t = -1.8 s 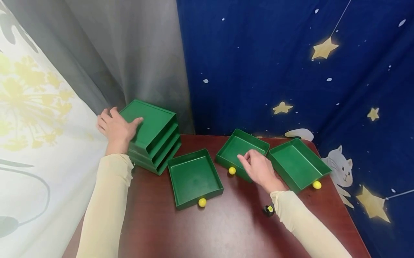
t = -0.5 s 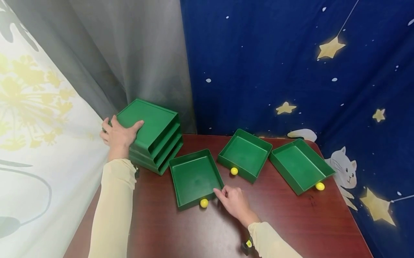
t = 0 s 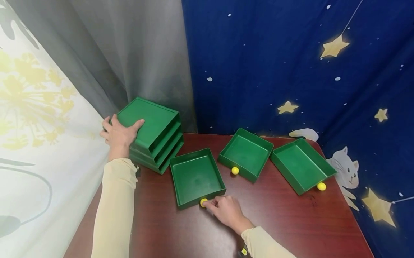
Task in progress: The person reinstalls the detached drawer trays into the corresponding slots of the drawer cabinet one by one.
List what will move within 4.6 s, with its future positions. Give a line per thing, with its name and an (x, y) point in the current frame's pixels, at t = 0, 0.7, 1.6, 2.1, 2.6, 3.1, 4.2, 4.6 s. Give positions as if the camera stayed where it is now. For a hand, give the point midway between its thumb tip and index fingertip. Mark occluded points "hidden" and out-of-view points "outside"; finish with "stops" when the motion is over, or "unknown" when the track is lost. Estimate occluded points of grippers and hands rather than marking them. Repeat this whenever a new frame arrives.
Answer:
green drawer tray with yellow knob: (197, 178) (197, 178) (199, 172) (199, 170) (197, 169) (193, 170) (190, 168) (190, 168)
right hand: (204, 208) (200, 208) (207, 196) (209, 190) (209, 187) (208, 186) (204, 181) (204, 181)

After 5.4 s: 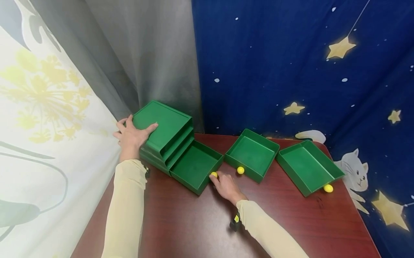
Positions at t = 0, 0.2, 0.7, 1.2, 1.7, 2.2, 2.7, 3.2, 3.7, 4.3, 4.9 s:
right hand: (209, 178) (208, 177) (208, 174) (209, 173) (211, 168) (208, 168) (206, 168) (202, 166) (199, 165) (196, 165) (193, 163)

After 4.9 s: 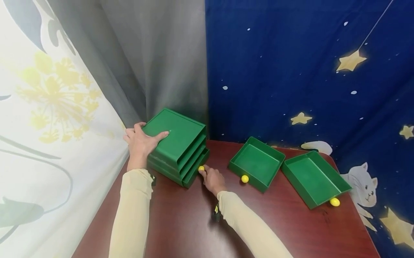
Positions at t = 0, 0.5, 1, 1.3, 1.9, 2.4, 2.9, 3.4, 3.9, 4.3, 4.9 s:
right hand: (197, 168) (194, 168) (192, 168) (192, 168) (199, 164) (212, 170) (225, 177) (238, 184) (239, 182) (240, 183) (245, 187)

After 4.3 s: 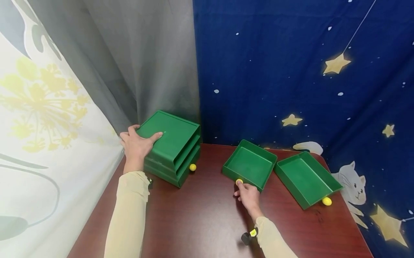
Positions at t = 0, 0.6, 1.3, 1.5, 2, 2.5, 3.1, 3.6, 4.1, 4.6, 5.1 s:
green drawer tray with yellow knob: (250, 166) (248, 166) (250, 166) (251, 166) (252, 166) (250, 164) (249, 163) (247, 162) (245, 162) (242, 161) (239, 162)
right hand: (233, 185) (239, 189) (243, 188) (245, 186) (247, 184) (248, 184) (250, 183) (251, 183) (251, 182) (249, 181) (247, 183)

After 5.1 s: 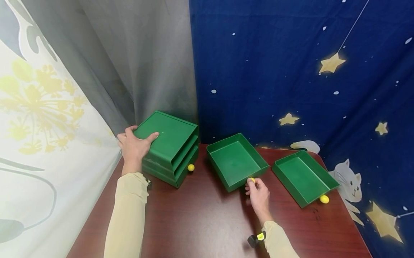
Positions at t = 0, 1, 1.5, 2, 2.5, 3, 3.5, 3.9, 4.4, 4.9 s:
green drawer tray with yellow knob: (237, 161) (229, 163) (225, 164) (221, 167) (218, 167) (216, 168) (214, 170) (211, 171) (208, 171) (206, 172)
right hand: (245, 182) (239, 182) (236, 183) (232, 185) (230, 185) (229, 186) (226, 188) (224, 189) (223, 188) (221, 186)

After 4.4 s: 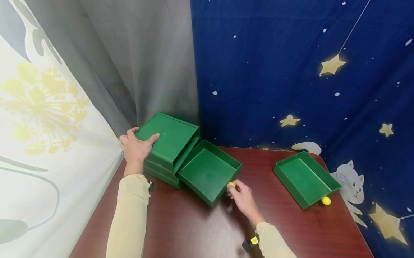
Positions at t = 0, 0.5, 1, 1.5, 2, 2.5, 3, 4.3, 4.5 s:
green drawer tray with yellow knob: (210, 172) (207, 172) (206, 171) (205, 171) (203, 170) (202, 169) (201, 168) (198, 166) (198, 166)
right hand: (224, 189) (222, 187) (221, 184) (217, 183) (216, 182) (215, 180) (213, 179) (208, 174) (208, 174)

